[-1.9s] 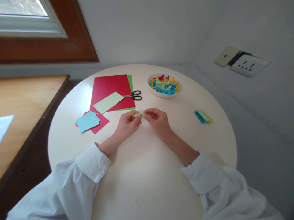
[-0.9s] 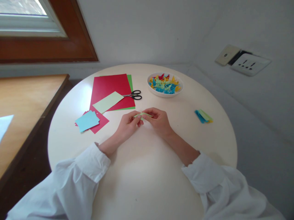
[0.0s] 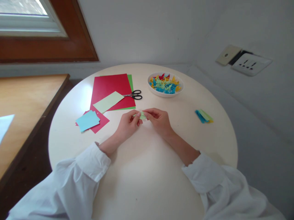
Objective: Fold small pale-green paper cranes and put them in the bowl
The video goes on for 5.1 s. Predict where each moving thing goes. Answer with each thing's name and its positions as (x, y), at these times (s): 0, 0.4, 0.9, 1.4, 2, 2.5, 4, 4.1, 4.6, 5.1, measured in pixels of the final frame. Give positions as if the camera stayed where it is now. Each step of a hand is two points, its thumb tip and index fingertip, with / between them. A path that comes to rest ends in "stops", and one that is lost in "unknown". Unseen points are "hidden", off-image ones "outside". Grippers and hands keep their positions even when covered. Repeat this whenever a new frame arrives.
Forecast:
left hand: (143, 113)/(142, 121) (143, 113)/(142, 120) (144, 113)/(142, 119) (143, 113)/(141, 118) (142, 113)/(141, 117) (141, 114)/(141, 119) (142, 112)/(140, 112) (143, 113)/(141, 112) stops

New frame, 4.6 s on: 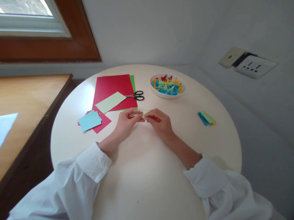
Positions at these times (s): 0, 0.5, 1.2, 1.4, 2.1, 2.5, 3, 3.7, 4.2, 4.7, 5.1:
left hand: (144, 114)/(142, 114) (146, 116)/(143, 115) (145, 116)/(142, 115) (146, 116)/(143, 115) (145, 116)/(142, 116) (144, 116)/(143, 116) (145, 117)/(144, 117) (147, 114)/(146, 115) (145, 115)/(144, 118) (143, 117)/(142, 119) (145, 119)/(145, 121)
right hand: (145, 118)/(145, 118) (145, 116)/(146, 117) (144, 117)/(146, 117) (143, 117)/(147, 117) (144, 117)/(151, 112) (144, 117)/(150, 111) (146, 114)/(149, 107) (146, 113)/(151, 109) (143, 115)/(146, 118) (143, 117)/(145, 122) (145, 113)/(148, 117)

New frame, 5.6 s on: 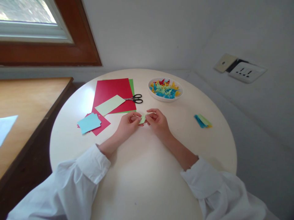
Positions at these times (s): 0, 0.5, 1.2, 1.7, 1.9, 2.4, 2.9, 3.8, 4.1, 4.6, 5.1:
left hand: (145, 118)/(142, 118) (142, 118)/(142, 119) (145, 119)/(143, 119) (144, 119)/(143, 118) (144, 120)/(143, 119) (142, 121)/(142, 121) (144, 120)/(143, 121) (144, 121)/(141, 123) (144, 119)/(138, 118) (142, 120)/(139, 117) (139, 120)/(139, 116)
right hand: (145, 116)/(147, 112) (142, 123)/(141, 121) (143, 120)/(143, 121) (145, 120)/(144, 122) (144, 120)/(143, 121) (144, 119)/(143, 120) (144, 119)/(144, 119) (144, 119)/(145, 120) (143, 120)/(144, 120) (143, 120)/(144, 120) (142, 119)/(148, 115)

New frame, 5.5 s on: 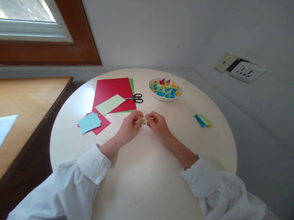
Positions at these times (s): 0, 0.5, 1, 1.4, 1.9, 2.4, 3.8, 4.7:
left hand: (143, 121)/(142, 119) (146, 120)/(144, 125) (147, 122)/(143, 129) (147, 120)/(141, 129) stops
right hand: (144, 115)/(147, 121) (144, 117)/(151, 126) stops

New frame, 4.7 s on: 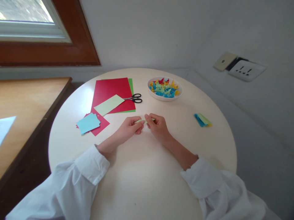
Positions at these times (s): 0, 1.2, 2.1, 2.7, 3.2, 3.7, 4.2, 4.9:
pale-green folded paper crane: (145, 122) (142, 115) stops
left hand: (145, 120)/(139, 129) (142, 115)/(138, 124) (141, 118)/(140, 124) (141, 119)/(140, 117) (141, 118)/(139, 117) (142, 118)/(141, 117) stops
right hand: (144, 115)/(150, 126) (143, 115)/(146, 122) (142, 118)/(144, 119) (142, 119)/(143, 120) (141, 121)/(143, 120) (141, 119)/(144, 119) (142, 119)/(145, 118) (143, 118)/(143, 118)

